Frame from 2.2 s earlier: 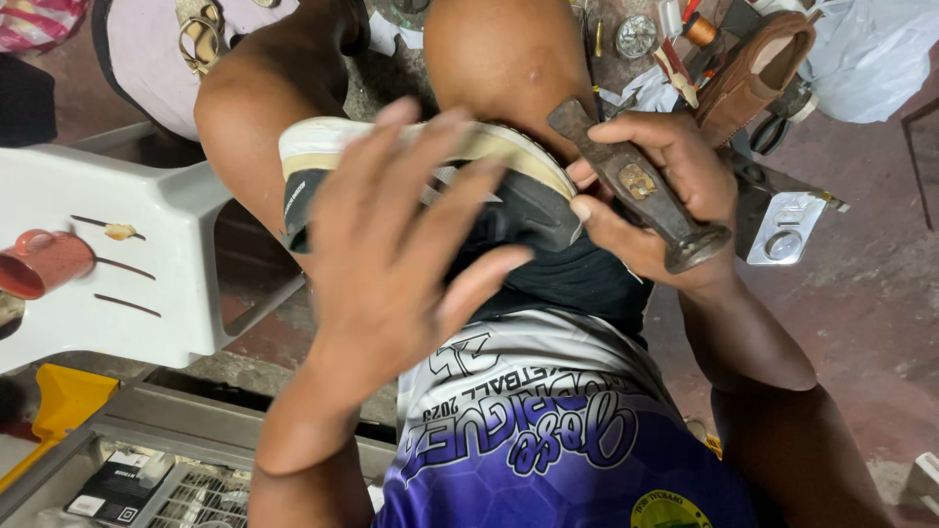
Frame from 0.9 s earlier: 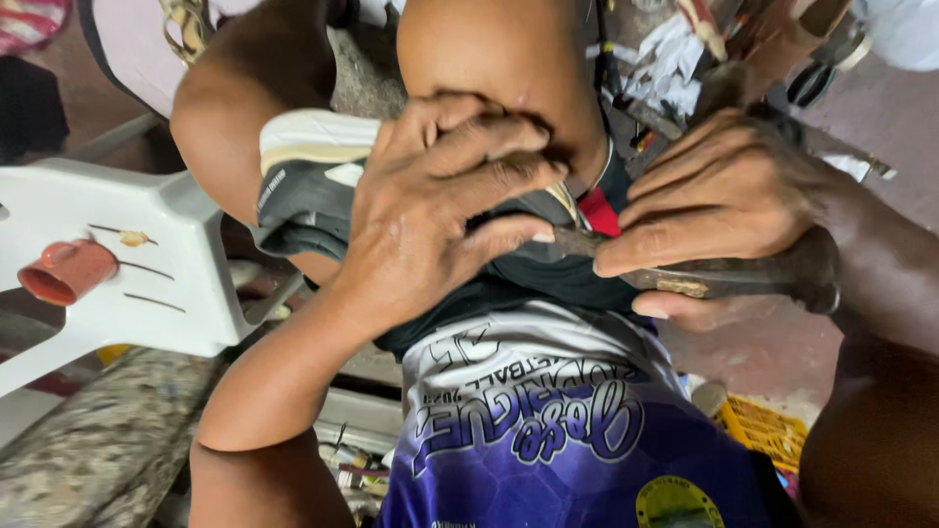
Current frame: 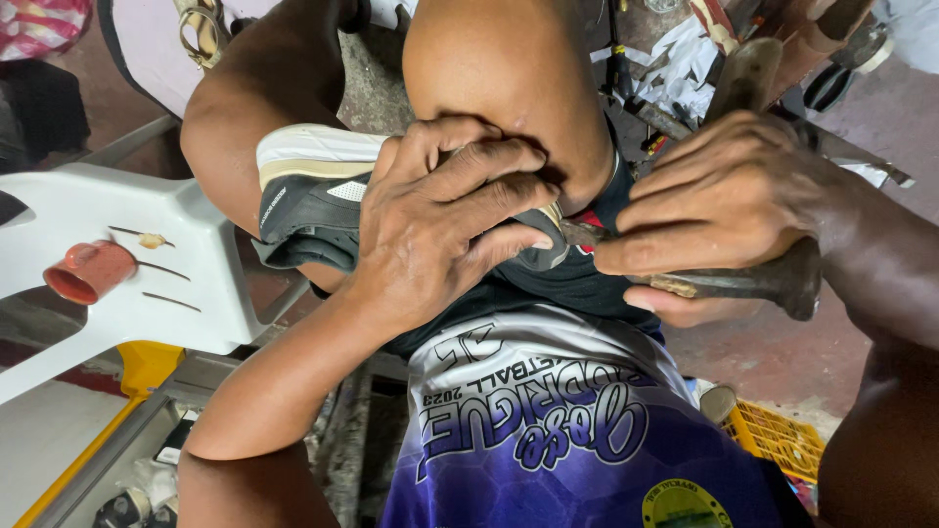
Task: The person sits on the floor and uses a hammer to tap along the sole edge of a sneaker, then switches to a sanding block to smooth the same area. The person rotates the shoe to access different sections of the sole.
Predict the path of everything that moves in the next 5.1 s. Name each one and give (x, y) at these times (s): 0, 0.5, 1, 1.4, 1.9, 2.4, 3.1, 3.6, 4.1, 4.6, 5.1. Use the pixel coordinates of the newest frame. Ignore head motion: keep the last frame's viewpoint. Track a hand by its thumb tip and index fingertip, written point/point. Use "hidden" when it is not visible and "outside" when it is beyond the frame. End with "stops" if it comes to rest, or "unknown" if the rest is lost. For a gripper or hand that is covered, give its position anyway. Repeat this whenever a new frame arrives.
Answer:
cobbler's hammer: (690, 276) (670, 286) (720, 244) (688, 275) (705, 227) (705, 230) (694, 197) (663, 209) (634, 217) (732, 226) (680, 222)
left hand: (543, 247)/(545, 184) (535, 248)/(541, 185) (534, 251)/(544, 182) (542, 245)/(542, 185) (538, 252)/(541, 184) (540, 258)/(542, 187) (534, 260)/(539, 187) (542, 266)/(535, 175) (542, 260)/(533, 172) (533, 256)/(531, 169) (547, 249)/(536, 148)
right hand: (635, 281)/(603, 257) (623, 279)/(602, 253) (667, 261)/(638, 218) (632, 275)/(607, 249) (657, 241)/(635, 213) (662, 251)/(634, 223) (633, 233)/(604, 210) (577, 245)/(618, 157) (572, 235)/(590, 172) (666, 241)/(665, 196) (618, 231)/(625, 200)

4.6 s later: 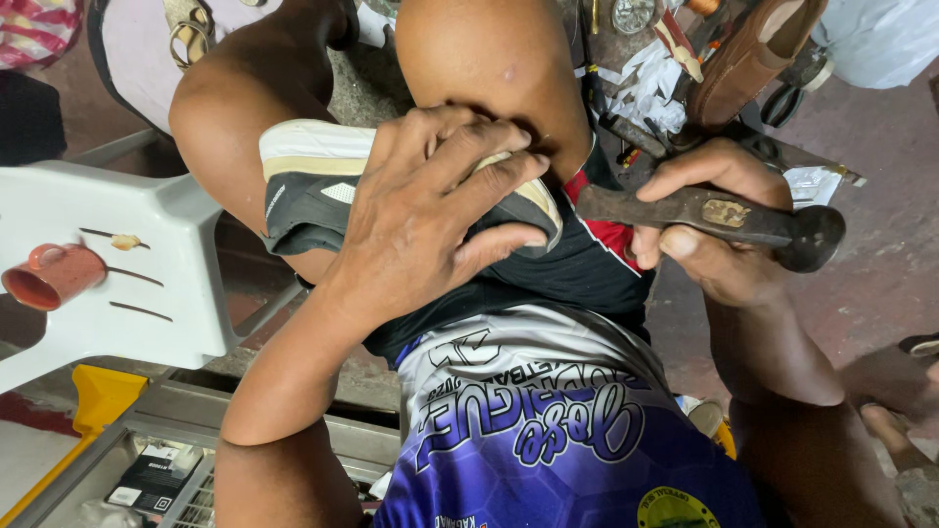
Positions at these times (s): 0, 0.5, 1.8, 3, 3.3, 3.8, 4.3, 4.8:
black sneaker with white sole: (408, 191) (413, 188) (407, 196) (407, 199) (415, 209) (413, 208) (409, 211) (418, 200)
cobbler's hammer: (719, 214) (670, 214) (681, 198) (619, 162) (676, 176) (644, 201) (626, 199) (638, 168)
left hand: (532, 243)/(533, 158) (545, 237)/(537, 138) (544, 225)/(519, 125) (545, 241)/(514, 97) (543, 265)/(525, 156) (546, 259)/(521, 156) (538, 265)/(507, 153) (425, 300)/(342, 265)
right hand: (658, 229)/(655, 188) (611, 222)/(617, 193) (630, 202)/(619, 188) (567, 187)/(566, 149) (581, 220)/(626, 133) (566, 225)/(604, 154) (544, 231)/(592, 148) (560, 185)/(603, 132)

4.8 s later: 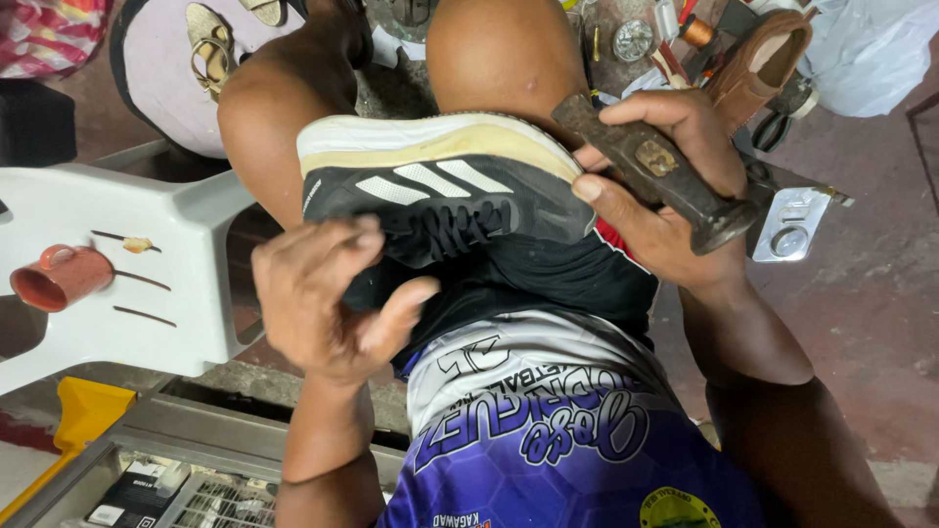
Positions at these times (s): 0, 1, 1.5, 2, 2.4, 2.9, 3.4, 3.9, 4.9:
black sneaker with white sole: (445, 188) (454, 174) (454, 168) (453, 198) (453, 197) (430, 210) (445, 208) (432, 204) (442, 202)
cobbler's hammer: (653, 161) (655, 131) (742, 204) (726, 270) (714, 306) (681, 316) (711, 309) (690, 320) (701, 315)
left hand: (450, 279)/(376, 238) (564, 237)/(569, 184) (572, 244)/(555, 161) (565, 255)/(571, 177) (563, 263)/(579, 195) (555, 263)/(569, 222) (559, 277)/(576, 206) (561, 271)/(567, 222) (565, 277)/(569, 222)
right hand: (579, 178)/(621, 128) (609, 155)/(628, 104) (722, 212)/(689, 184) (675, 287)/(650, 238) (643, 302)/(630, 271) (609, 307)/(611, 283) (651, 307)/(643, 278) (614, 317)/(616, 287) (636, 305)/(621, 287)

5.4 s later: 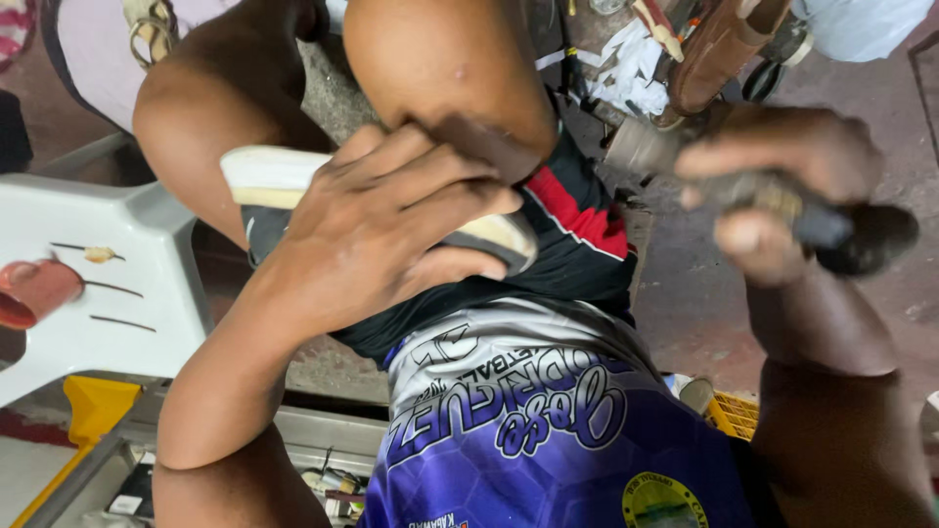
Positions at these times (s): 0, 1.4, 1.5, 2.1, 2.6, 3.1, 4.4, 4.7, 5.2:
black sneaker with white sole: (381, 213) (406, 198) (419, 210) (412, 253) (363, 256) (355, 271) (377, 222) (384, 208) (386, 198)
red sanding block: (656, 26) (658, 23) (670, 25) (704, 60) (644, 106) (569, 154) (580, 173) (565, 111) (507, 124)
left hand: (489, 283)/(496, 198) (319, 153)/(375, 118) (361, 175)/(408, 123) (469, 313)/(470, 214) (494, 291)/(498, 216) (517, 246)/(496, 174) (484, 251)/(466, 166) (490, 235)/(468, 130) (489, 217)/(469, 133)
right hand: (678, 218)/(673, 162) (664, 27)/(688, 20) (683, 23)/(695, 22) (725, 65)/(711, 38) (666, 119)/(639, 100) (579, 189)/(588, 146) (585, 194)/(563, 168) (544, 170)/(547, 123) (506, 164)/(498, 108)

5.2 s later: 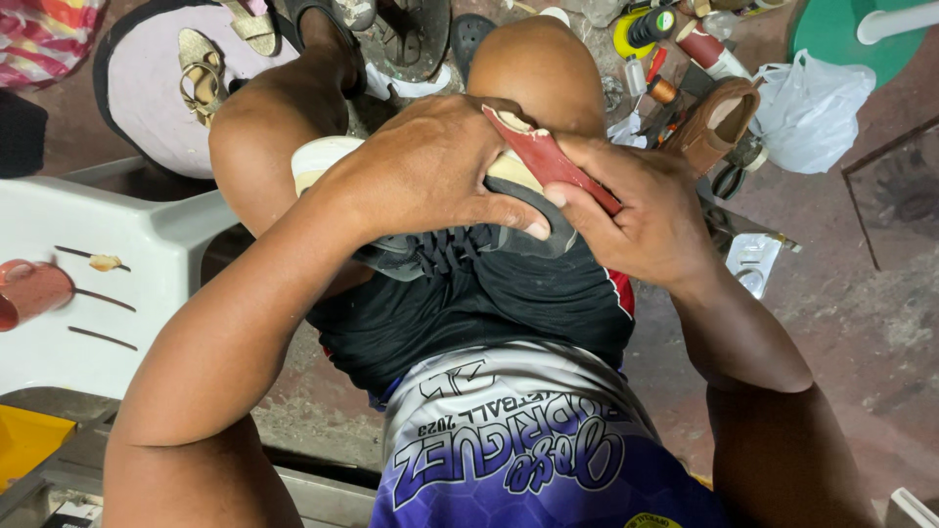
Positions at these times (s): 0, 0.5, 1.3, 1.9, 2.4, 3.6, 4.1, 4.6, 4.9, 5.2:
red sanding block: (552, 158) (550, 161) (532, 153) (554, 166) (589, 83) (541, 150) (550, 159) (555, 187) (526, 146) (573, 207)
left hand: (532, 233)/(519, 162) (532, 226)/(520, 149) (525, 228)/(516, 156) (530, 221)/(518, 151) (528, 223)/(511, 147) (532, 224)/(523, 150) (529, 225)/(510, 150) (526, 224)/(504, 150) (531, 222)/(511, 151) (521, 225)/(504, 156)
right hand: (551, 189)/(551, 141) (554, 180)/(553, 139) (549, 187)/(554, 159) (560, 190)/(571, 161) (579, 135)/(589, 110) (550, 170)/(565, 135) (558, 187)/(566, 155) (557, 202)/(567, 162) (542, 176)/(551, 144) (581, 225)/(591, 192)

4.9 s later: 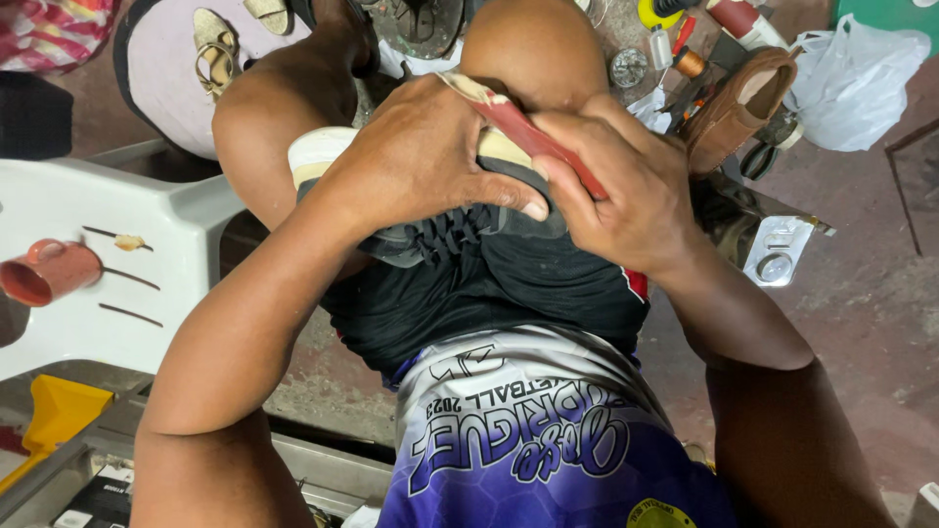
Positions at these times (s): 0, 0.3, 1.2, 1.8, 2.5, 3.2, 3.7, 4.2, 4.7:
red sanding block: (528, 135) (580, 199) (537, 134) (559, 69) (537, 146) (588, 66) (585, 170) (549, 186) (660, 127)
right hand: (546, 167)/(555, 132) (588, 217)/(600, 183) (549, 170)/(560, 134) (559, 124)/(572, 84) (547, 170)/(557, 129) (579, 123)/(597, 82) (571, 197)/(604, 154) (570, 200)/(563, 138) (630, 185)/(650, 130)

